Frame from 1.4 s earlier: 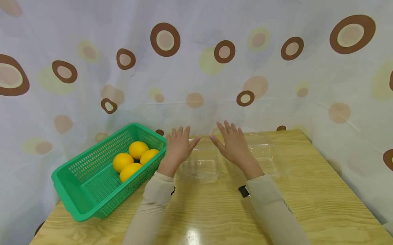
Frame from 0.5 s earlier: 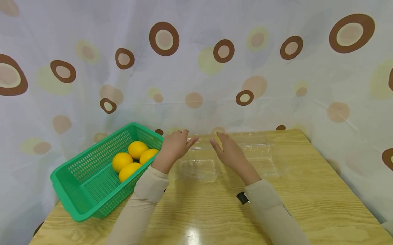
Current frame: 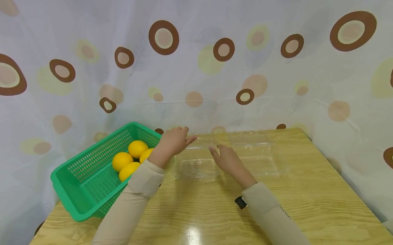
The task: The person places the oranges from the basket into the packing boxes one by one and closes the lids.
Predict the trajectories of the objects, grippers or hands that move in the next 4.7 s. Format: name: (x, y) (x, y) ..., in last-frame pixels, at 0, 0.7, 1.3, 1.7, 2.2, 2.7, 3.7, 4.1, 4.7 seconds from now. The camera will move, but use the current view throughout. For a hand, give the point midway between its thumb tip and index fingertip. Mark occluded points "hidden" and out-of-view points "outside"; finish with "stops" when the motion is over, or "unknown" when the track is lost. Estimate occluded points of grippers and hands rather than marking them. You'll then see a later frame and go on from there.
orange: (146, 155) (146, 155) (146, 155) (146, 155) (146, 155) (146, 155) (154, 152) (154, 149) (154, 144)
left hand: (196, 135) (190, 135) (175, 137) (164, 141) (159, 152) (159, 152) (161, 152) (159, 151) (159, 144)
right hand: (217, 146) (222, 157) stops

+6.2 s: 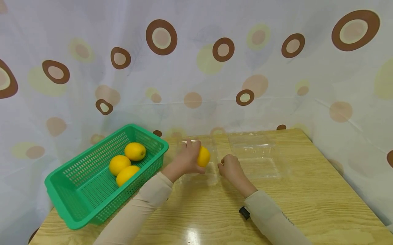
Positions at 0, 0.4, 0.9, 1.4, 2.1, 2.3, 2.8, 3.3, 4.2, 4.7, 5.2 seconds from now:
orange: (202, 157) (206, 163) (207, 165) stops
left hand: (207, 157) (210, 160) (211, 160) (212, 160) (209, 167) (208, 167) (203, 170) (193, 159) (141, 164) unknown

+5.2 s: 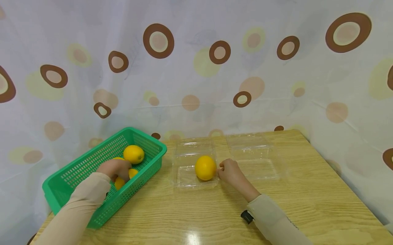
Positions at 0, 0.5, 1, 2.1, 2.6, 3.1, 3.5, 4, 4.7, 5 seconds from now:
orange: (126, 178) (127, 177) (129, 174) (138, 152) (155, 147) (174, 152) (183, 157) (187, 161) (188, 166) (189, 167)

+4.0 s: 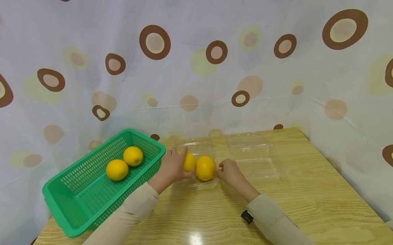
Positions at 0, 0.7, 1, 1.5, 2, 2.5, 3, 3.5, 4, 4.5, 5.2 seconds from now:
orange: (186, 162) (187, 167) (188, 168) (188, 170) (188, 170) (186, 173) stops
left hand: (195, 160) (194, 163) (194, 165) (195, 167) (194, 167) (188, 160) (182, 152) stops
right hand: (223, 167) (223, 167) (223, 167) (223, 167) (223, 167) (223, 166) (218, 151) (215, 150) (215, 150) (215, 148) (216, 146)

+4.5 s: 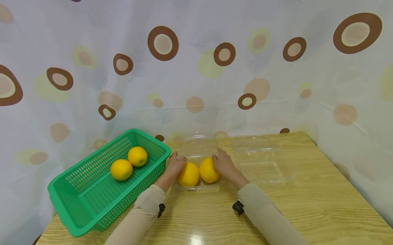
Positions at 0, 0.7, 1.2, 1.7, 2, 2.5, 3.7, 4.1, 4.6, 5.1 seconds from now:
left hand: (185, 153) (185, 153) (185, 153) (185, 153) (186, 155) (184, 157) (177, 165) (178, 169) (179, 173) (181, 178)
right hand: (220, 151) (221, 148) (221, 147) (223, 144) (224, 143) (225, 138) (220, 159) (222, 163) (224, 167) (226, 173)

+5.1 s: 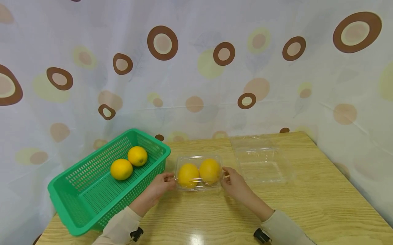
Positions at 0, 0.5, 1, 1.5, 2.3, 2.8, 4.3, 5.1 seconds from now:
orange: (210, 171) (210, 171) (210, 171) (210, 171) (210, 171) (209, 170) (200, 162) (200, 162)
orange: (189, 175) (189, 175) (189, 175) (189, 175) (189, 175) (188, 175) (180, 167) (179, 167)
clear plastic clamshell box: (199, 173) (199, 173) (199, 173) (199, 173) (199, 172) (198, 172) (190, 165) (190, 164)
left hand: (181, 178) (183, 186) (183, 187) (182, 187) (182, 187) (182, 187) (175, 177) (176, 177)
right hand: (226, 173) (227, 176) (227, 177) (226, 177) (227, 177) (226, 177) (216, 168) (221, 168)

